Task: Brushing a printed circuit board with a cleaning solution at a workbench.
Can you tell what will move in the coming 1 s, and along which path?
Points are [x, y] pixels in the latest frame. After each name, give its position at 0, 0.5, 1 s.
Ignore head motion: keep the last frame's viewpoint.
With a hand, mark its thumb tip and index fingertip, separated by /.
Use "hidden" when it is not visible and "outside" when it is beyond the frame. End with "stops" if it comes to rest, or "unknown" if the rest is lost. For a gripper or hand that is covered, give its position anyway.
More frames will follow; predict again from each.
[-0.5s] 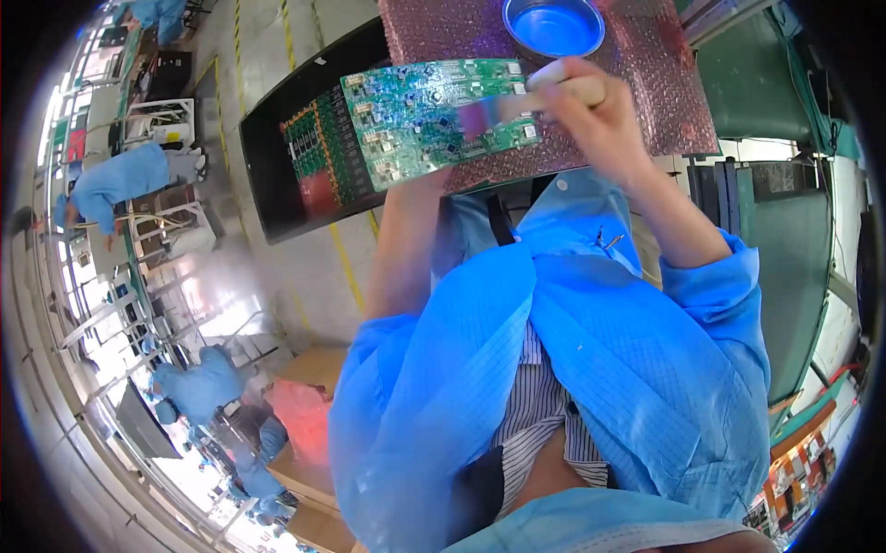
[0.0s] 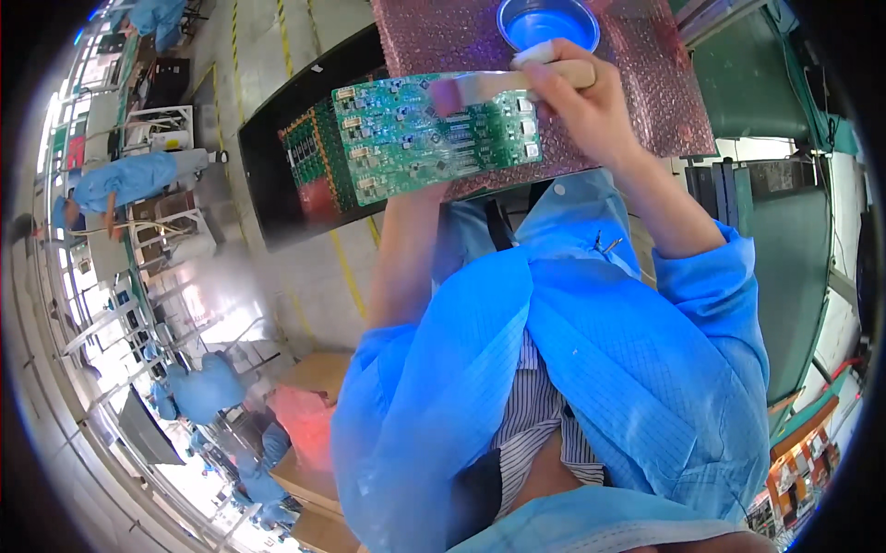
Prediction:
green printed circuit board panel: [438, 134] [432, 136] [417, 135]
left hand: [402, 111]/[428, 101] [396, 117]/[420, 101] [432, 118]/[433, 109]

